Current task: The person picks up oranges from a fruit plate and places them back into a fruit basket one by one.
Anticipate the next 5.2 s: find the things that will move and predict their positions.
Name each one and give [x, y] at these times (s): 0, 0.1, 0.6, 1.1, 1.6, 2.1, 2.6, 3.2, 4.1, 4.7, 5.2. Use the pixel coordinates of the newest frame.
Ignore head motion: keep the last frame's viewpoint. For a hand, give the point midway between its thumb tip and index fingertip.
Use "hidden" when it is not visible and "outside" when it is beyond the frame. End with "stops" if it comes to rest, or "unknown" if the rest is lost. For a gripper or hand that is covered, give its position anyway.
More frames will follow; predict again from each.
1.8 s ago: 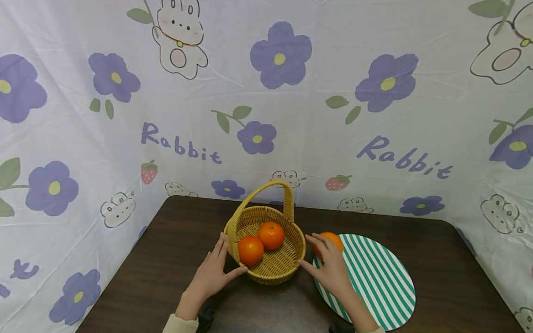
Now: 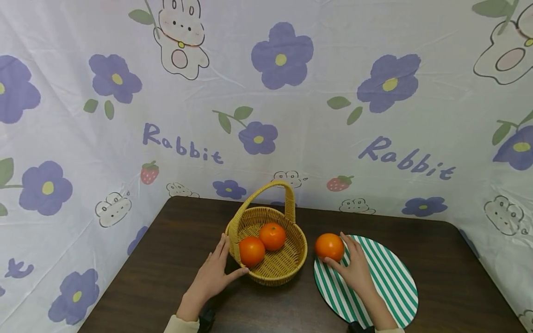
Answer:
orange: [330, 248] [330, 248] [329, 247] [327, 246] [324, 240] [315, 236] [303, 239] [294, 244] [282, 253] [281, 257] [280, 258]
right hand: [331, 239] [330, 239] [328, 238] [325, 235] [323, 231] [315, 228] [304, 231] [294, 235] [284, 243] stops

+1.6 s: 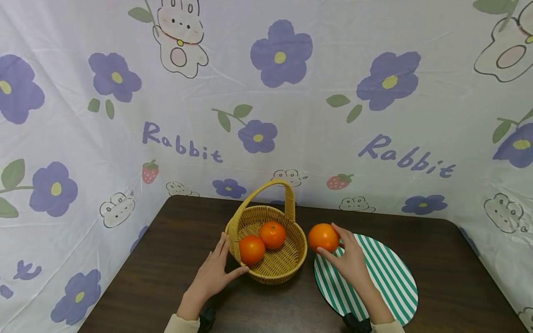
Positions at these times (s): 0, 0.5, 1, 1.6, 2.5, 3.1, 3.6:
orange: [324, 239] [315, 234] [303, 238] [294, 243] [282, 252] [282, 255] [280, 256]
right hand: [323, 230] [315, 227] [304, 229] [294, 234] [284, 242] stops

